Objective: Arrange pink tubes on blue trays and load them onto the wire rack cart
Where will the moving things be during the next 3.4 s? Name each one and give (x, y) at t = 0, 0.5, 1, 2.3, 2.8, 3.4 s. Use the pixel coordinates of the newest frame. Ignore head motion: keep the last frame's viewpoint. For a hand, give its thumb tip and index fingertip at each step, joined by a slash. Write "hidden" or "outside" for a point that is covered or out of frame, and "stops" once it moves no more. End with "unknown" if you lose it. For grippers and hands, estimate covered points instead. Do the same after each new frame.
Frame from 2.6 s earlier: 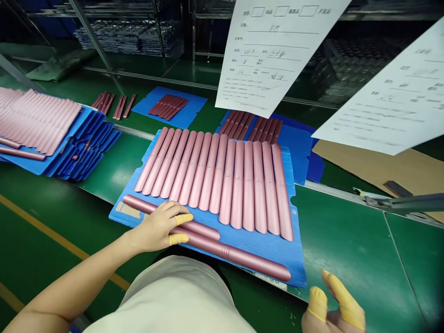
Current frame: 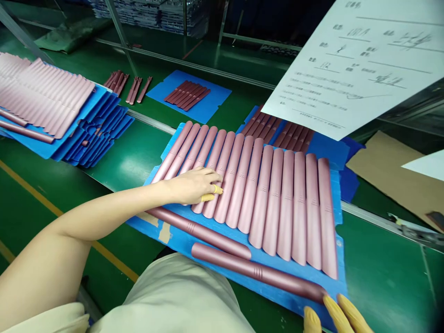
blue tray loaded with pink tubes: (246, 208) (246, 208) (246, 208) (246, 208) (246, 208) (239, 213)
left hand: (214, 197)/(220, 193) (237, 207)/(242, 204) (259, 228)/(266, 208) (292, 222)/(300, 226) (307, 227)/(322, 234) (334, 162)/(324, 161)

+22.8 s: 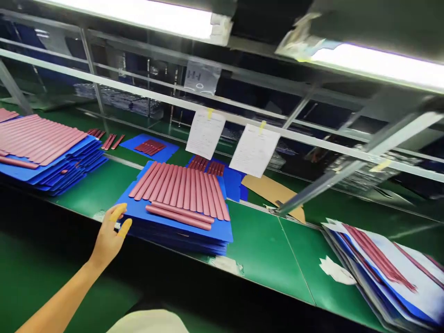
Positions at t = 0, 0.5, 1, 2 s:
left hand: (128, 217)/(125, 203) (134, 199)/(131, 192) (137, 194)/(133, 191) (141, 197)/(146, 196)

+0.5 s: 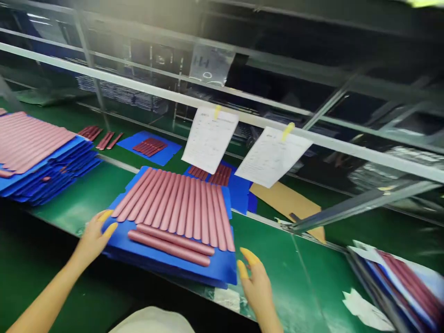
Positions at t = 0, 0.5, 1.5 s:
left hand: (114, 222)/(112, 211) (120, 212)/(117, 207) (123, 219)/(130, 215)
right hand: (240, 261)/(238, 250) (231, 239)/(228, 227) (180, 254)/(175, 239)

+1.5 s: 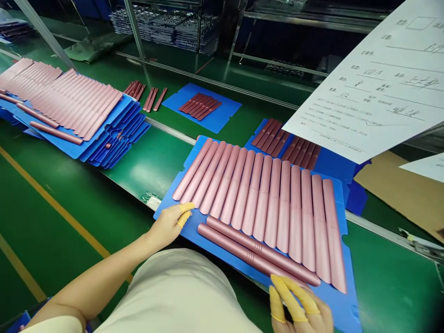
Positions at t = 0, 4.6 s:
blue tray loaded with pink tubes: (260, 215) (272, 215)
left hand: (188, 213)/(194, 206) (253, 216)/(257, 215)
right hand: (274, 284)/(282, 279) (343, 320)/(367, 308)

